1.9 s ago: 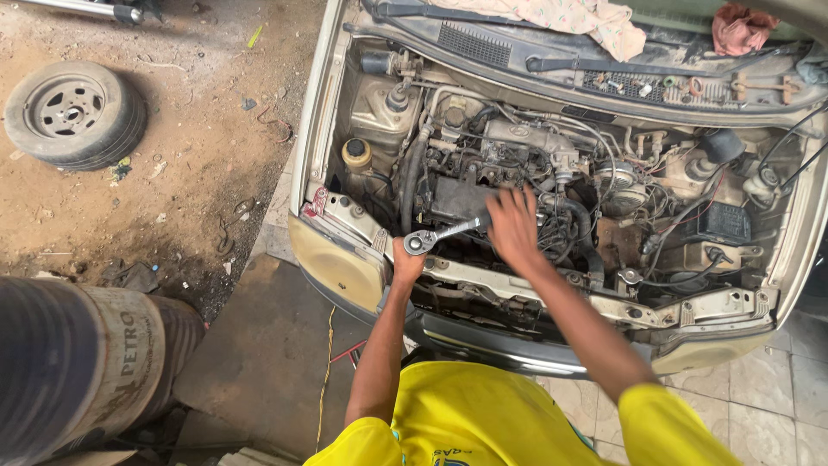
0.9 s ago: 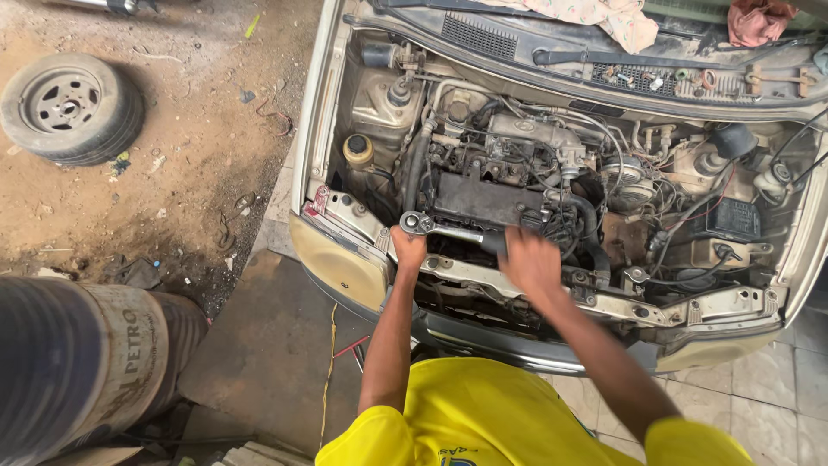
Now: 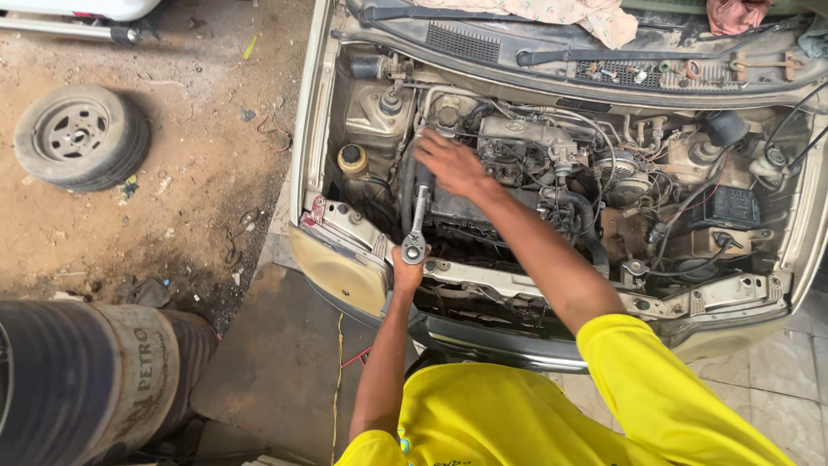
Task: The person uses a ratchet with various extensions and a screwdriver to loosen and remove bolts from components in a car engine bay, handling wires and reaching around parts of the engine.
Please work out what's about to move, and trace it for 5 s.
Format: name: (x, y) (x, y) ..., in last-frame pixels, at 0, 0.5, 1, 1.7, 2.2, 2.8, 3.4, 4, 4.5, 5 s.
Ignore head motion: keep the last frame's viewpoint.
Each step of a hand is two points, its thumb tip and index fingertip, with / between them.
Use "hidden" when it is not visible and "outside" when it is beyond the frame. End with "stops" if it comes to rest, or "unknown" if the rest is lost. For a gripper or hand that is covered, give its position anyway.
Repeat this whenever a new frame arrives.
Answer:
chrome ratchet with dark grip and extension: (422, 201) (446, 210) (446, 273) (406, 198) (442, 226) (444, 244) (407, 207) (438, 273) (425, 219) (415, 206)
left hand: (430, 247)/(426, 249) (417, 236)/(415, 235) (411, 239)/(414, 241) (411, 241)/(395, 234) (397, 228)/(393, 231) (404, 232)/(401, 240) (401, 241)/(395, 242) (406, 233)/(406, 240) (403, 238)/(398, 240) (404, 238)/(392, 236)
right hand: (445, 177)/(420, 152) (476, 203)/(471, 171) (484, 305)/(494, 291) (421, 167)/(406, 157) (471, 232)/(477, 212) (489, 254)/(478, 224) (428, 200)/(416, 165) (466, 308)/(481, 281) (464, 217)/(452, 186) (438, 198)/(429, 169)

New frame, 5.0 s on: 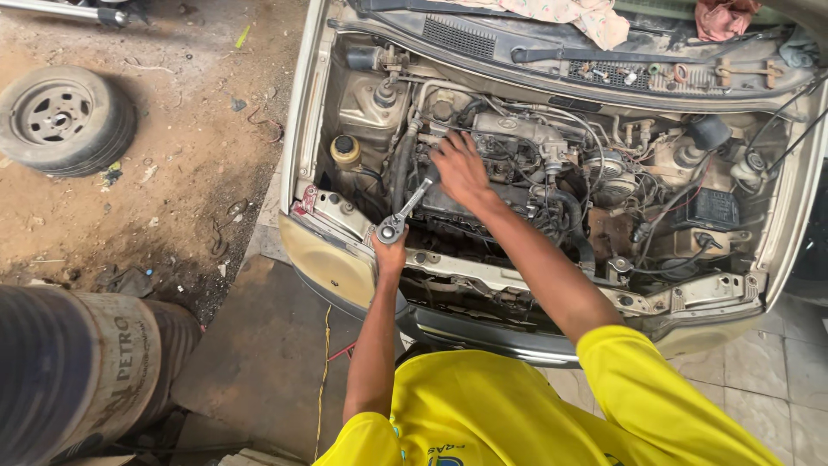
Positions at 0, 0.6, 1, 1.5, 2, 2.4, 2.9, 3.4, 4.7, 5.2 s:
chrome ratchet with dark grip and extension: (419, 193) (446, 274) (445, 214) (404, 199) (442, 281) (442, 240) (417, 215) (437, 281) (442, 231) (426, 241)
left hand: (406, 224)/(394, 222) (415, 230)/(410, 238) (412, 235)/(410, 233) (387, 226)/(384, 228) (406, 246)/(398, 238) (404, 250)/(404, 250) (401, 248)/(397, 245) (409, 241)/(409, 247) (400, 217)/(401, 222) (391, 215)/(388, 224)
right hand: (443, 186)/(435, 155) (481, 315)/(489, 291) (496, 204)/(476, 179) (440, 192)/(431, 158) (475, 334)/(488, 305) (489, 244)/(482, 217) (437, 206)/(427, 182) (458, 317)/(474, 296) (469, 244)/(476, 226) (444, 262)/(457, 231)

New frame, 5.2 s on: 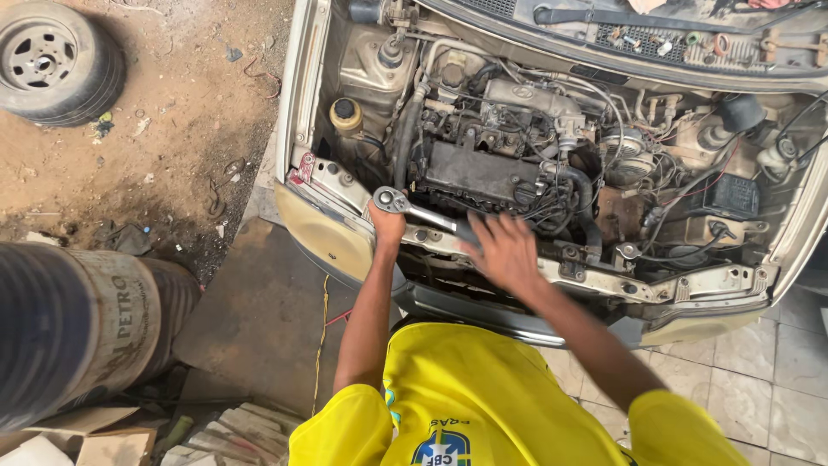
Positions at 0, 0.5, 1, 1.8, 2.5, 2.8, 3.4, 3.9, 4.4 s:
chrome ratchet with dark grip and extension: (440, 221) (412, 155) (461, 211) (411, 160) (420, 246) (447, 186) (439, 192) (360, 211) (391, 139)
left hand: (404, 193)/(402, 201) (407, 193)/(404, 191) (418, 191)/(422, 189) (409, 200)/(403, 198) (410, 192)/(399, 194) (413, 195)/(411, 192) (404, 180)/(392, 176) (408, 183)/(404, 185) (402, 195)/(399, 199)
right hand: (459, 244)/(474, 212) (437, 147)/(416, 124) (476, 232)/(494, 208) (443, 148)/(416, 124) (426, 284)/(442, 258) (482, 195)/(468, 166) (458, 214)/(469, 190) (317, 280)/(295, 248) (375, 87)/(376, 82)

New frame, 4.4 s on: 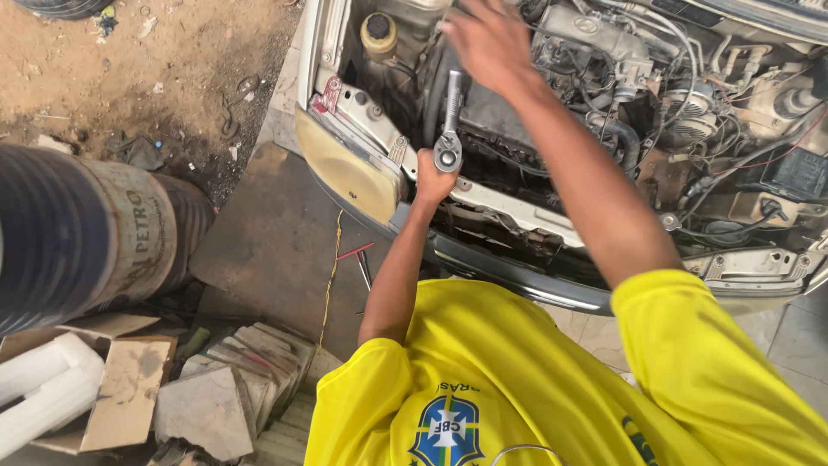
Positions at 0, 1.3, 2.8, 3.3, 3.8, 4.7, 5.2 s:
chrome ratchet with dark grip and extension: (454, 93) (507, 103) (575, 280) (559, 266) (544, 267) (546, 282) (532, 270)
small metal bolt: hidden hidden hidden hidden hidden (699, 43) (605, 112)
left hand: (458, 157)/(453, 162) (462, 127)/(460, 126) (602, 294)/(585, 283) (570, 271)/(551, 257) (552, 269)/(541, 258) (573, 282)/(554, 279) (558, 275)/(541, 265)
right hand: (446, 30)/(447, 24) (536, 82)/(573, 53) (677, 182)/(678, 177) outside outside (704, 51)/(712, 41) (609, 116)/(611, 105)

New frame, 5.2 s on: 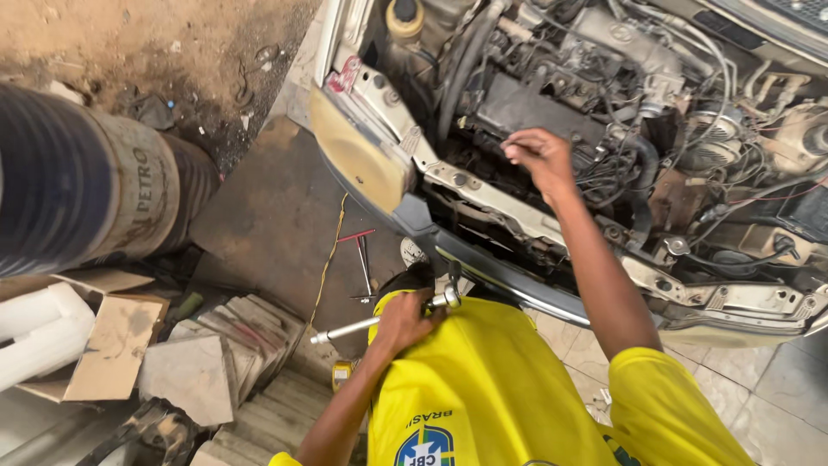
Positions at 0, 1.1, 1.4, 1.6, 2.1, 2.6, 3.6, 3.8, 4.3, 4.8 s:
chrome ratchet with dark grip and extension: (424, 304) (398, 308) (399, 306) (400, 303) (397, 301) (499, 228) (485, 169) (473, 169) (409, 162) (433, 79)
left hand: (448, 312)/(437, 299) (425, 310)/(412, 301) (425, 309)/(412, 299) (427, 308)/(413, 298) (421, 305)/(412, 295) (465, 235)/(466, 215) (451, 165)/(431, 166) (444, 151)/(440, 153) (433, 133)/(434, 135) (427, 119)/(426, 118)
right hand: (509, 149)/(511, 139) (472, 178)/(453, 176) (465, 176)/(461, 174) (462, 175)/(466, 172) (433, 194)/(451, 166) (498, 246)/(511, 244) (478, 184)/(481, 163) (468, 188)/(473, 153) (415, 186)/(405, 175) (443, 53)/(446, 25)

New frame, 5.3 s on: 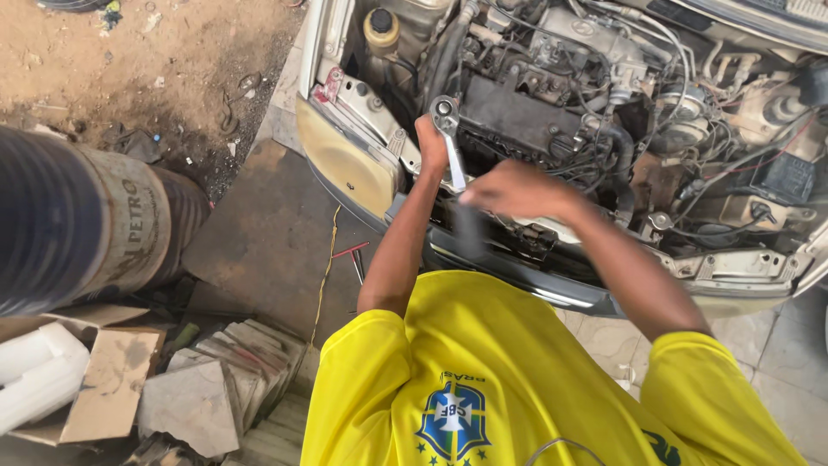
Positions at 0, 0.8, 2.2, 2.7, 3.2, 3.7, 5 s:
chrome ratchet with dark grip and extension: (457, 171) (471, 129) (462, 231) (492, 213) (522, 195) (459, 246) (533, 241)
left hand: (452, 116)/(454, 114) (436, 136)/(436, 130) (458, 172)/(454, 176) (469, 183)/(466, 185) (472, 190)/(467, 194) (490, 189)/(487, 195) (512, 193)/(510, 200)
right hand: (465, 196)/(480, 203) (471, 127)/(494, 135) (478, 294)/(456, 249) (377, 139)/(366, 122) (557, 187)/(567, 207) (394, 328)/(380, 308) (469, 288)/(483, 272)

